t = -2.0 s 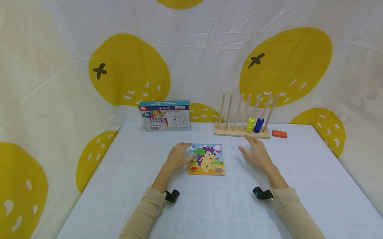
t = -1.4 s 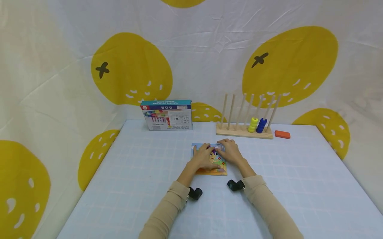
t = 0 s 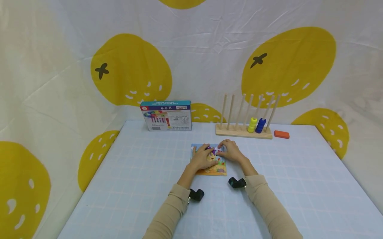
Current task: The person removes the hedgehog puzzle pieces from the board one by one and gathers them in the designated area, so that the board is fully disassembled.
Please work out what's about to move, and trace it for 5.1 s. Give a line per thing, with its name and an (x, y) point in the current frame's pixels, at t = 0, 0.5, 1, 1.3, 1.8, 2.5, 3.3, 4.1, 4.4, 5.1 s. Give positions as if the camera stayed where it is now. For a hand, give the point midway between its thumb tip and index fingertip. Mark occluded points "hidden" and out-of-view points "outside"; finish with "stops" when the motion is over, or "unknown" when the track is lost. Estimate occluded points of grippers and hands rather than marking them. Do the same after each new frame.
jigsaw piece with white cloud and pink butterfly: (218, 150) (218, 150) (218, 150) (218, 150) (218, 150) (218, 149) (218, 149) (218, 148) (227, 145) (268, 148)
right hand: (218, 152) (218, 151) (218, 151) (218, 151) (217, 151) (219, 149) (218, 149) (220, 147) (229, 143) (270, 143)

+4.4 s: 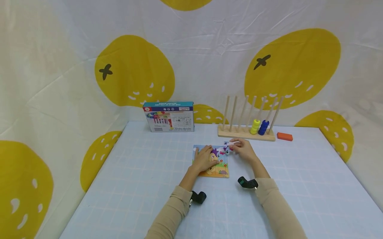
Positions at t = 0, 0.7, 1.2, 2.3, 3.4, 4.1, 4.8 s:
jigsaw piece with white cloud and pink butterfly: (229, 147) (271, 150) stops
right hand: (231, 145) (273, 145) (269, 150) (268, 151) (272, 147) (223, 147) (210, 153)

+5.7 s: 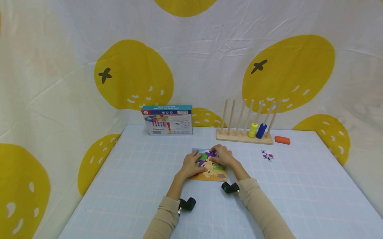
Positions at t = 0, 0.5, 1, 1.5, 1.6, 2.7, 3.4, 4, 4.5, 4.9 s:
right hand: (210, 157) (209, 156) (210, 156) (209, 154) (209, 154) (210, 158) (209, 153) (210, 152) (211, 152) (213, 150)

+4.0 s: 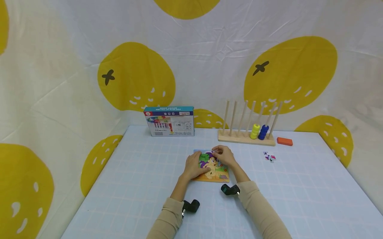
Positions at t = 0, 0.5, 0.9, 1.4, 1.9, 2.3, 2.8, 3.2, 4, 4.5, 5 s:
jigsaw piece with purple spikes and green tab: (209, 155) (209, 156) (210, 154) (235, 152) (254, 154) (254, 154) (255, 154) stops
right hand: (212, 153) (213, 153) (215, 151) (239, 148) (257, 151) (255, 155) (257, 155) (259, 156) (268, 153) stops

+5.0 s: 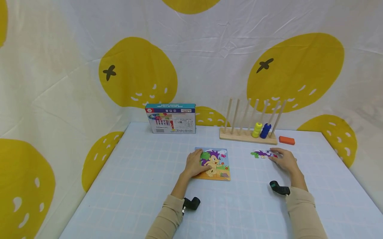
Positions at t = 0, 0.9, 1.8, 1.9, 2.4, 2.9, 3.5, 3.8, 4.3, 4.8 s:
left hand: (207, 159) (207, 161) (207, 166) (207, 166) stops
right hand: (272, 155) (252, 151) (210, 152) (207, 152) (204, 154) stops

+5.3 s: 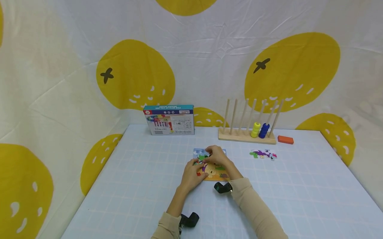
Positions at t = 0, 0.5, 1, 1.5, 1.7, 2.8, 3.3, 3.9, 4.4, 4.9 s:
jigsaw piece with blue sky and green leaf: (202, 155) (217, 147) (240, 149) (242, 153) (242, 153) (245, 153) stops
right hand: (203, 156) (219, 145) (242, 146) (242, 151) stops

